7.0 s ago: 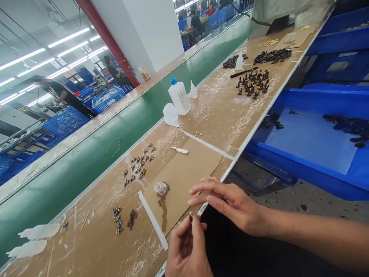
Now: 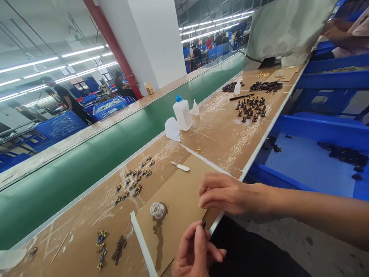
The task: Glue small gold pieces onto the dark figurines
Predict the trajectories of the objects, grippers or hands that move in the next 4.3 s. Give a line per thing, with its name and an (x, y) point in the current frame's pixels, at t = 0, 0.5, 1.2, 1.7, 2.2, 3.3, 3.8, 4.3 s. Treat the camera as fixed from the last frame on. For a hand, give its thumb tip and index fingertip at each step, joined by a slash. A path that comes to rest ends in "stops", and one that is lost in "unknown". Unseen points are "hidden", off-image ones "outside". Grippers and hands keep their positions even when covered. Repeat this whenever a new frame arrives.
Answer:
dark figurine with round base: (204, 225) hidden hidden hidden hidden (185, 234) (187, 233) (174, 241)
small gold piece: hidden hidden (197, 232) (199, 234) (199, 235) (153, 207) (151, 209) (148, 217)
left hand: (200, 224)/(200, 223) (201, 232)/(197, 231) (199, 237)/(194, 235) (202, 245)/(200, 239) (201, 243)/(198, 237) (188, 245)/(185, 237) (189, 246)/(185, 235) (172, 245)/(171, 242)
right hand: (207, 205)/(203, 212) (203, 228)/(198, 234) (199, 230)/(197, 231) (200, 230)/(197, 232) (201, 230)/(200, 235) (154, 205)/(155, 208) (152, 205)/(154, 208) (149, 217)/(151, 220)

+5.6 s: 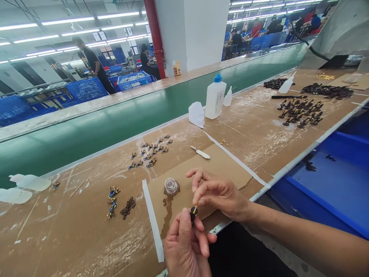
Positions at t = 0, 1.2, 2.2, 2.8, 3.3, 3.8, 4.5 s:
dark figurine with round base: (193, 215) (193, 219) (195, 220) (196, 222) (198, 224) (190, 219) (201, 226)
small gold piece: (195, 209) (196, 216) (198, 217) (198, 220) (200, 221) (191, 213) (199, 222)
left hand: (190, 207)/(197, 221) (189, 211)/(197, 224) (190, 211)/(197, 229) (192, 213)/(199, 231) (195, 214)/(200, 229) (187, 218)/(190, 225) (199, 225)/(210, 236)
right hand: (199, 203)/(195, 207) (199, 208)/(197, 214) (201, 209)/(198, 214) (202, 212)/(199, 215) (205, 216)/(201, 216) (215, 199)/(204, 195) (224, 212)/(210, 206)

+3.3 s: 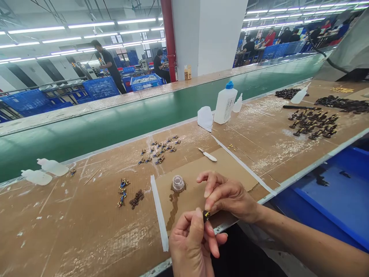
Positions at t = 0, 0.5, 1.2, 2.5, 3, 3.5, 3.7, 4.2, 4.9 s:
dark figurine with round base: (205, 216) (198, 211) (207, 219) (210, 221) (220, 224) (221, 222) (220, 224) (209, 216) (210, 218)
small gold piece: (208, 214) (199, 206) (206, 215) (207, 216) hidden hidden hidden (207, 211) (208, 215)
left hand: (203, 206)/(206, 222) (196, 209)/(197, 217) (205, 218)/(215, 229) (197, 240)/(218, 222) (218, 219)/(224, 229) (224, 219)/(216, 218) (224, 220)/(214, 220) (211, 217)/(206, 217) (218, 220)/(210, 222)
right hand: (212, 210)/(209, 209) (222, 196)/(212, 191) (231, 208)/(217, 202) (237, 201)/(218, 192) (244, 207)/(228, 197) (237, 203)/(218, 189) (237, 204)/(218, 188) (229, 200)/(214, 190) (228, 204)/(212, 194)

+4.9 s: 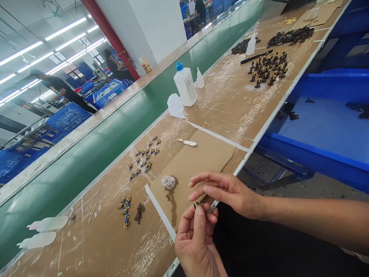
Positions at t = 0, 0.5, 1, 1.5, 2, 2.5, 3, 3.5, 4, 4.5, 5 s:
dark figurine with round base: (197, 206) (200, 207) (203, 218) (207, 213) (207, 213) (203, 212) (205, 210) (204, 212) (204, 212) (204, 211) (206, 209)
small gold piece: (195, 204) (200, 202) hidden hidden hidden hidden hidden hidden hidden hidden (204, 201)
left hand: (202, 205)/(200, 208) (203, 205)/(196, 207) (205, 213)/(192, 207) (212, 214)/(199, 208) (213, 210)/(200, 208) (206, 211)/(193, 208) (210, 208)/(195, 205) (211, 212)/(198, 205) (212, 213)/(201, 205) (208, 211)/(196, 204) (211, 212)/(198, 210)
right hand: (204, 189)/(193, 184) (207, 201)/(192, 191) (210, 219)/(204, 213) (213, 208)/(208, 209) (211, 209)/(209, 207) (217, 213)/(212, 217) (212, 205)/(207, 206) (209, 209)/(202, 208) (208, 205)/(204, 209) (208, 203)/(202, 207) (205, 199)/(202, 197)

